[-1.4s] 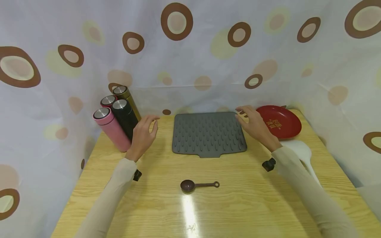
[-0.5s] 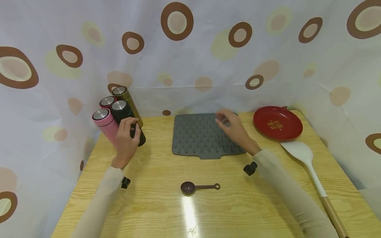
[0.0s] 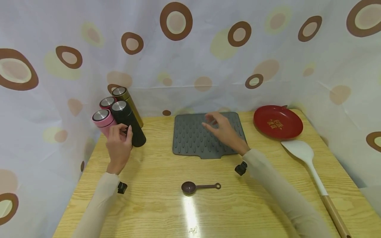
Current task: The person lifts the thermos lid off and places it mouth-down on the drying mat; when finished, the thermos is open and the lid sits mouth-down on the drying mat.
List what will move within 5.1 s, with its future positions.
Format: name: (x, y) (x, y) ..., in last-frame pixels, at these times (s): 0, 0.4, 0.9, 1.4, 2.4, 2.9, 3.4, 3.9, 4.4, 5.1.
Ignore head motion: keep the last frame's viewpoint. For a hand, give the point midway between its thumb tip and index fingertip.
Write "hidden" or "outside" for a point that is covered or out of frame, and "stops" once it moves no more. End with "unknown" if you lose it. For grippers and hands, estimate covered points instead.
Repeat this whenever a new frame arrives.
pink thermos body: (110, 133) (110, 133) (117, 136) (117, 138) (136, 132) (159, 129) (159, 130) (156, 134) (168, 138) (173, 138)
pink thermos lid: (102, 118) (102, 118) (102, 117) (103, 119) (138, 113) (169, 113) (171, 116) (187, 122) (193, 129) (203, 131)
left hand: (135, 127) (122, 130) (118, 127) (119, 126) (145, 124) (168, 122) (170, 124) (178, 128) (188, 132) (194, 133)
right hand: (207, 121) (203, 122) (197, 121) (196, 122) (185, 122) (183, 120) (177, 121) (184, 121) (195, 130) (202, 127)

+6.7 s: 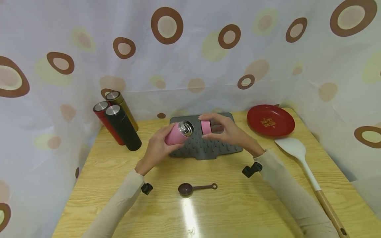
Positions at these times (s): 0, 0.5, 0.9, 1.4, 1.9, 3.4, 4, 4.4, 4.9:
pink thermos body: (175, 136) (162, 127) (158, 125) (157, 123) (150, 115) (139, 110) stops
pink thermos lid: (207, 127) (224, 115) (224, 111) (223, 119) (223, 119) (222, 119) (222, 119) stops
left hand: (185, 133) (171, 122) (167, 116) (165, 113) (154, 106) (142, 106) (151, 87) (136, 104) (125, 114)
right hand: (206, 128) (221, 115) (224, 112) (223, 119) (224, 117) (224, 118) (224, 118) (223, 120) (222, 120)

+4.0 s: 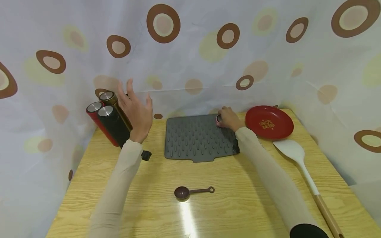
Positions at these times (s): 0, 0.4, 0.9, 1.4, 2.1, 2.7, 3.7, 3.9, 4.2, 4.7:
black thermos body: (117, 130) (117, 130) (117, 130) (127, 132) (134, 131) (140, 131) (159, 139) (160, 140) (162, 143) (163, 143)
black thermos lid: (107, 114) (107, 114) (107, 114) (114, 113) (122, 115) (149, 113) (195, 135) (196, 136) (193, 140) (195, 140)
left hand: (146, 87) (131, 105) (120, 115) (125, 121) (140, 126) (152, 123) (182, 136) (183, 137) stops
right hand: (222, 119) (221, 121) (219, 121) (220, 121) (221, 121) (217, 118) (192, 128) (193, 133) (195, 144) (191, 139)

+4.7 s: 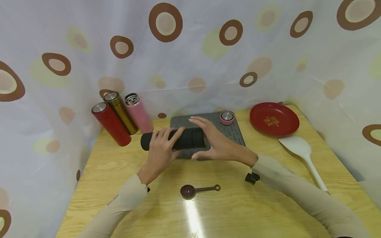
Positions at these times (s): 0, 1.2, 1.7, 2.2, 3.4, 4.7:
black thermos body: (168, 140) (168, 136) (169, 138) (170, 139) (147, 126) (129, 128)
black thermos lid: (199, 138) (198, 134) (200, 135) (202, 136) (233, 129) (229, 130)
left hand: (188, 138) (188, 135) (189, 135) (189, 137) (156, 124) (137, 123)
right hand: (196, 138) (202, 139) (199, 136) (204, 131) (231, 128) (230, 131)

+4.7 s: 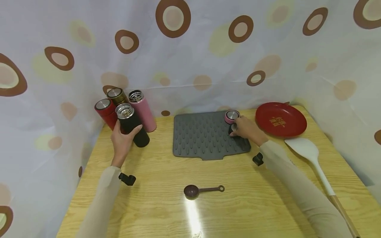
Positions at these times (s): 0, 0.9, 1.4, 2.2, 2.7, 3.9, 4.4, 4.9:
red thermos body: (111, 119) (111, 119) (111, 119) (111, 119) (117, 123) (129, 136) (164, 144) (163, 150)
red thermos lid: (104, 106) (104, 106) (104, 106) (104, 106) (104, 107) (113, 120) (170, 136) (193, 147)
left hand: (141, 121) (140, 121) (137, 120) (117, 119) (120, 116) (125, 125) (168, 139) (185, 147)
right hand: (235, 131) (234, 129) (233, 129) (232, 129) (232, 128) (234, 132) (230, 124) (205, 136)

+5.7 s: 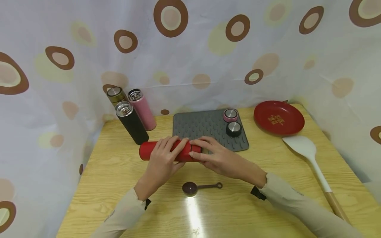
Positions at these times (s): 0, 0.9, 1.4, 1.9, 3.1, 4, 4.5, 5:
red thermos body: (165, 151) (167, 153) (169, 154) (169, 155) (167, 153) (166, 152) (169, 148) (174, 143)
red thermos lid: (196, 151) (200, 153) (201, 151) (199, 152) (196, 147) (195, 146) (196, 142) (195, 137)
left hand: (192, 149) (193, 150) (194, 151) (192, 151) (190, 148) (188, 146) (189, 144) (188, 140)
right hand: (201, 157) (197, 156) (198, 148) (198, 158) (197, 148) (198, 150) (200, 148) (200, 142)

